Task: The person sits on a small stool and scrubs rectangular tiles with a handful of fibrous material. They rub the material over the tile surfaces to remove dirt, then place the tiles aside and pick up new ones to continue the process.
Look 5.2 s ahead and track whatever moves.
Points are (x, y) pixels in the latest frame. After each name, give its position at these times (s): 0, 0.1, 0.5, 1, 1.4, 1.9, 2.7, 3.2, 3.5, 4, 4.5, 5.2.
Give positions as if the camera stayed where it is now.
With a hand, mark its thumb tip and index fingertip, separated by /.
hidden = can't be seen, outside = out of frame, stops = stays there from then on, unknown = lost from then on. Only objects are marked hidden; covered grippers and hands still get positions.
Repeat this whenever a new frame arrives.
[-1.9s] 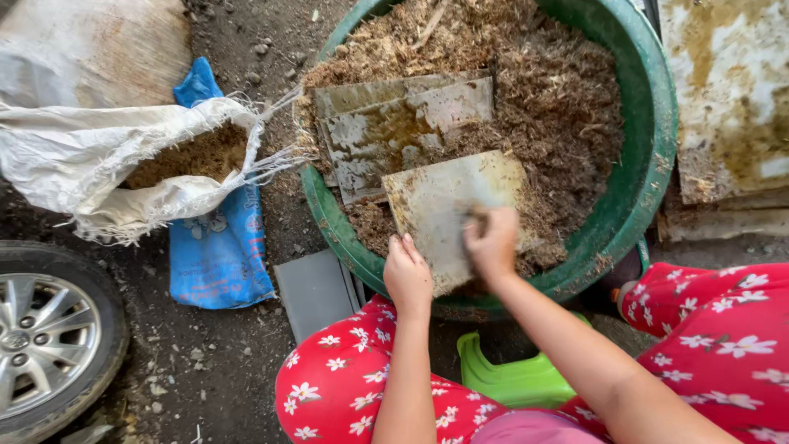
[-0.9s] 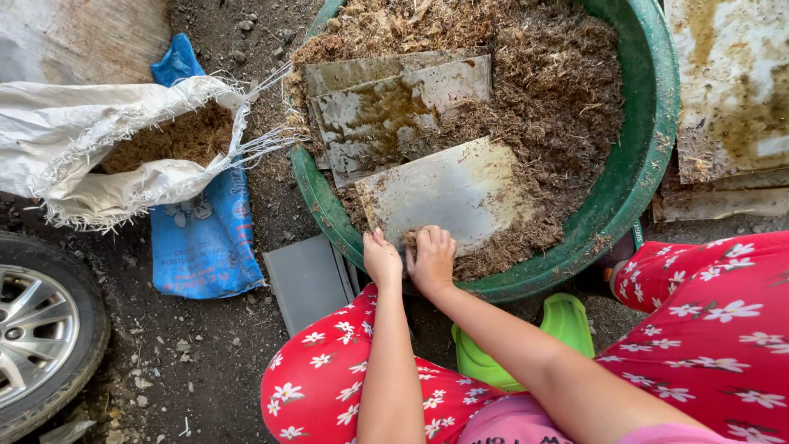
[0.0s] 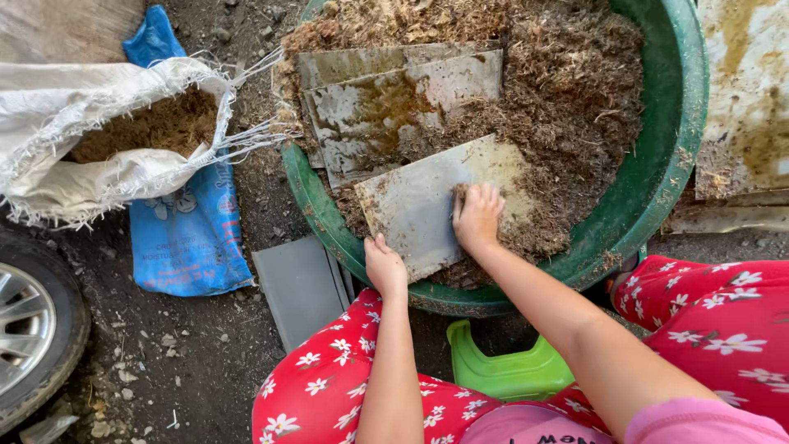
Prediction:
grey rectangular tile: (444, 205) (439, 206) (449, 211) (461, 202) (457, 196) (449, 190) (444, 191) (446, 187) (449, 179) (444, 185) stops
handful of brown fibre: (466, 195) (496, 170) (538, 134) (570, 92) (543, 153) (428, 161) (397, 125) (401, 142) (409, 200) (399, 194) (429, 227) (415, 254)
left hand: (379, 235)/(376, 241) (379, 237)/(377, 243) (377, 240)/(366, 245) (392, 232)/(391, 234) (378, 229)/(390, 220) (399, 218)/(393, 207) (400, 222)/(394, 210) (399, 223)/(394, 211) (396, 215)/(393, 204) (390, 220)/(390, 206) (378, 209)/(386, 201) (383, 198)/(394, 197)
right hand: (457, 193)/(468, 192) (487, 170)/(492, 170) (522, 140)/(526, 135) (528, 125)/(535, 79) (531, 161)/(554, 132) (419, 152)/(419, 128) (379, 129)/(375, 119) (397, 156)/(399, 144) (405, 202)/(402, 196) (391, 191)/(391, 184) (417, 225)/(417, 218) (414, 258)/(409, 251)

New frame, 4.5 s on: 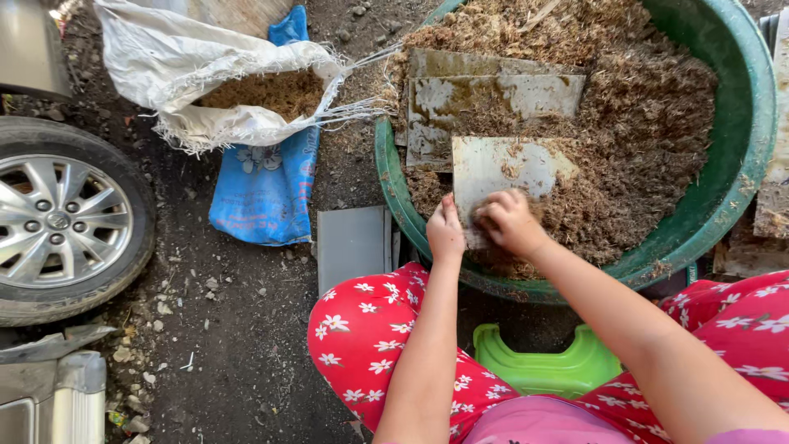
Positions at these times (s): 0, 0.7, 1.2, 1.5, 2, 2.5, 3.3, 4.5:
grey rectangular tile: (510, 190) (509, 191) (524, 183) (504, 203) (502, 204) (493, 219) (471, 191) (467, 164)
handful of brown fibre: (491, 222) (469, 248) (491, 214) (568, 204) (560, 197) (562, 173) (584, 207) (580, 209)
left hand: (448, 197)/(453, 197) (456, 185)/(461, 194) (468, 192)/(460, 183) (446, 217)/(436, 211) (446, 218)/(435, 217) (442, 236)/(434, 237) (403, 215)/(398, 215) (394, 193)/(383, 189)
right hand: (479, 218)/(481, 211) (466, 252)/(465, 243) (486, 214)/(496, 197) (550, 209)/(562, 183) (546, 192)/(546, 183) (551, 170)/(550, 153) (563, 209)/(582, 195) (554, 220)/(572, 193)

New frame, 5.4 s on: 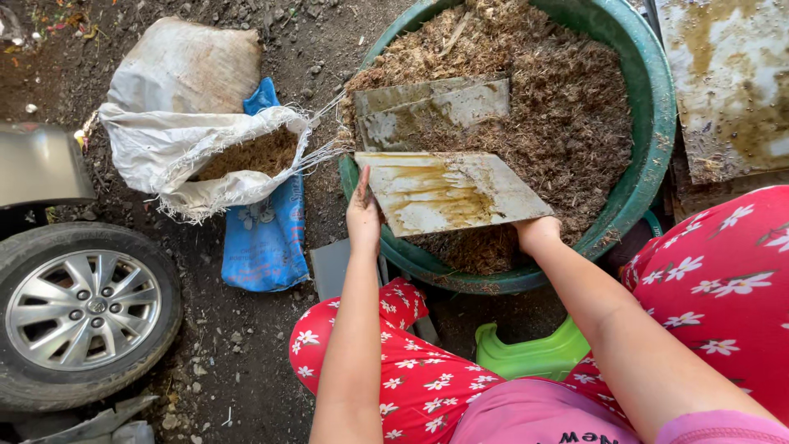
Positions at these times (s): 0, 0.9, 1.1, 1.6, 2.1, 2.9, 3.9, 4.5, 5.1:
grey rectangular tile: (450, 191) (453, 191) (476, 200) (476, 220) (472, 215) (469, 223) (478, 210) (483, 200) (481, 195)
handful of brown fibre: hidden (544, 148) (470, 196) (505, 193) (542, 187) (554, 186) (518, 141) (464, 149) (423, 143)
left hand: (368, 188)/(363, 168) (414, 214)/(410, 203) (426, 218)/(427, 209) (424, 252)/(421, 244) (427, 242)/(427, 235) (418, 249)/(415, 251) (444, 227)/(429, 222) (446, 217)/(440, 212) (451, 200)/(442, 196)
right hand: (519, 236)/(508, 205) (525, 160)/(540, 123) (453, 219)/(463, 181) (494, 209)/(494, 189) (530, 190)/(540, 181) (537, 197)/(550, 184) (509, 150)/(514, 134) (458, 162)/(461, 148) (422, 154)/(419, 138)

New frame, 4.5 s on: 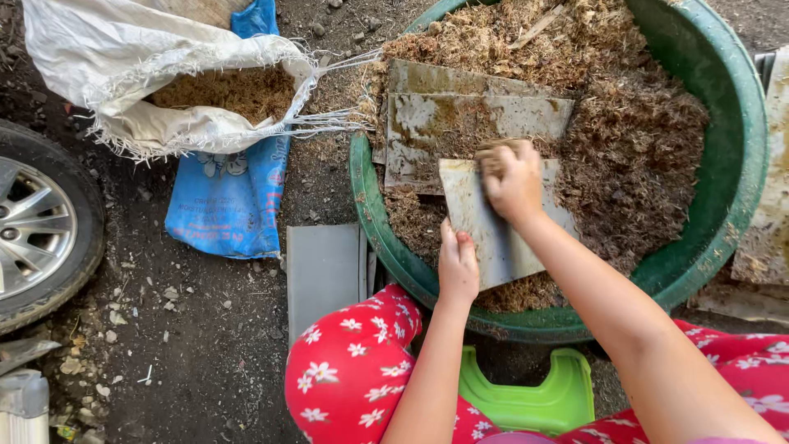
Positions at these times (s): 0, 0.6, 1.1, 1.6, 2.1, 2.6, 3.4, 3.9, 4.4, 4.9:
grey rectangular tile: (505, 222) (503, 221) (509, 218) (504, 221) (502, 223) (501, 221) (472, 213) (505, 230) (492, 233) (498, 232)
handful of brown fibre: (497, 158) (459, 140) (467, 177) (466, 180) (469, 247) (461, 257) (581, 204) (494, 203) (565, 183) (562, 247)
left hand: (463, 232)/(451, 218) (475, 215)/(458, 203) (471, 219)/(458, 202) (446, 214)/(440, 200) (425, 207)/(462, 200) (430, 211)/(443, 197) (373, 236)/(365, 231) (413, 235)/(413, 229) (412, 253)/(405, 251) (424, 242)/(417, 239)
right hand: (486, 170)/(493, 155) (453, 152)/(456, 133) (465, 188)/(467, 169) (458, 183)/(465, 164) (466, 253)/(466, 243) (460, 266)/(460, 252) (568, 209)/(581, 196) (476, 204)/(501, 189) (540, 187)/(535, 168) (535, 244)/(555, 222)

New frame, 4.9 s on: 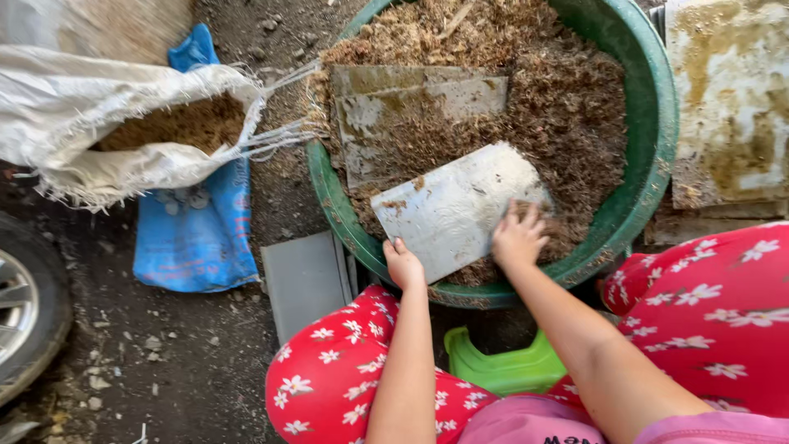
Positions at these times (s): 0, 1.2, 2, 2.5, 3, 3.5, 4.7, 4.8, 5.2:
grey rectangular tile: (461, 212) (373, 120) (270, 191) (226, 371) (307, 282) stops
stained rectangular tile: (419, 130) (419, 130) (419, 130) (419, 130) (419, 130) (419, 130) (426, 123) (443, 124) (460, 112)
left hand: (396, 238)/(390, 238) (303, 141)/(292, 130) (171, 218)/(161, 208) (216, 404)/(229, 391) (254, 350)/(258, 367) (325, 137)/(315, 139) (366, 128)/(355, 140) (401, 134)/(389, 148) (432, 108)/(419, 117)
right hand: (501, 220)/(514, 196) (545, 117)/(534, 88) (518, 107)/(514, 63) unknown

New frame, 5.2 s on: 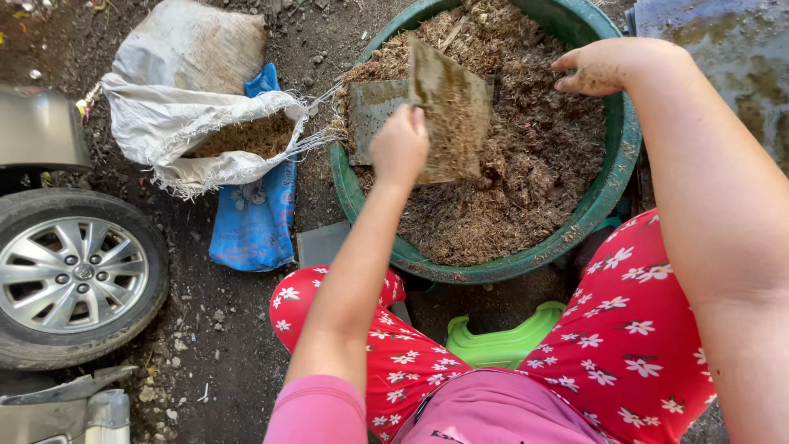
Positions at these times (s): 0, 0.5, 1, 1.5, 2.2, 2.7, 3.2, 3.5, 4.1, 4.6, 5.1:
stained rectangular tile: (449, 116) (428, 180) (454, 214) (459, 211) (460, 201) (452, 228) (454, 229) (456, 217) (445, 224) (451, 212) (449, 210)
handful of brown fibre: hidden hidden (603, 125) (592, 172) (459, 187) (463, 201) (515, 170) (420, 175) (485, 164) (458, 222) (441, 223)
left hand: (416, 111)/(411, 121) (368, 181)/(368, 190) (397, 221)/(395, 231) (401, 216)/(404, 229) (400, 202)/(397, 196) (405, 234)/(395, 230) (405, 232)/(396, 227) (408, 214)/(396, 209) (402, 220)/(389, 216) (396, 214)/(393, 207) (400, 212)/(388, 208)
right hand: (558, 97)/(554, 69) (597, 141)/(602, 135) (588, 184)/(587, 117) (562, 189)/(583, 155) (444, 190)/(467, 179) (451, 203)/(450, 187) (501, 168)/(502, 156) (419, 180)/(417, 164) (469, 163)/(468, 154) (458, 217)/(458, 210) (446, 215)/(448, 212)

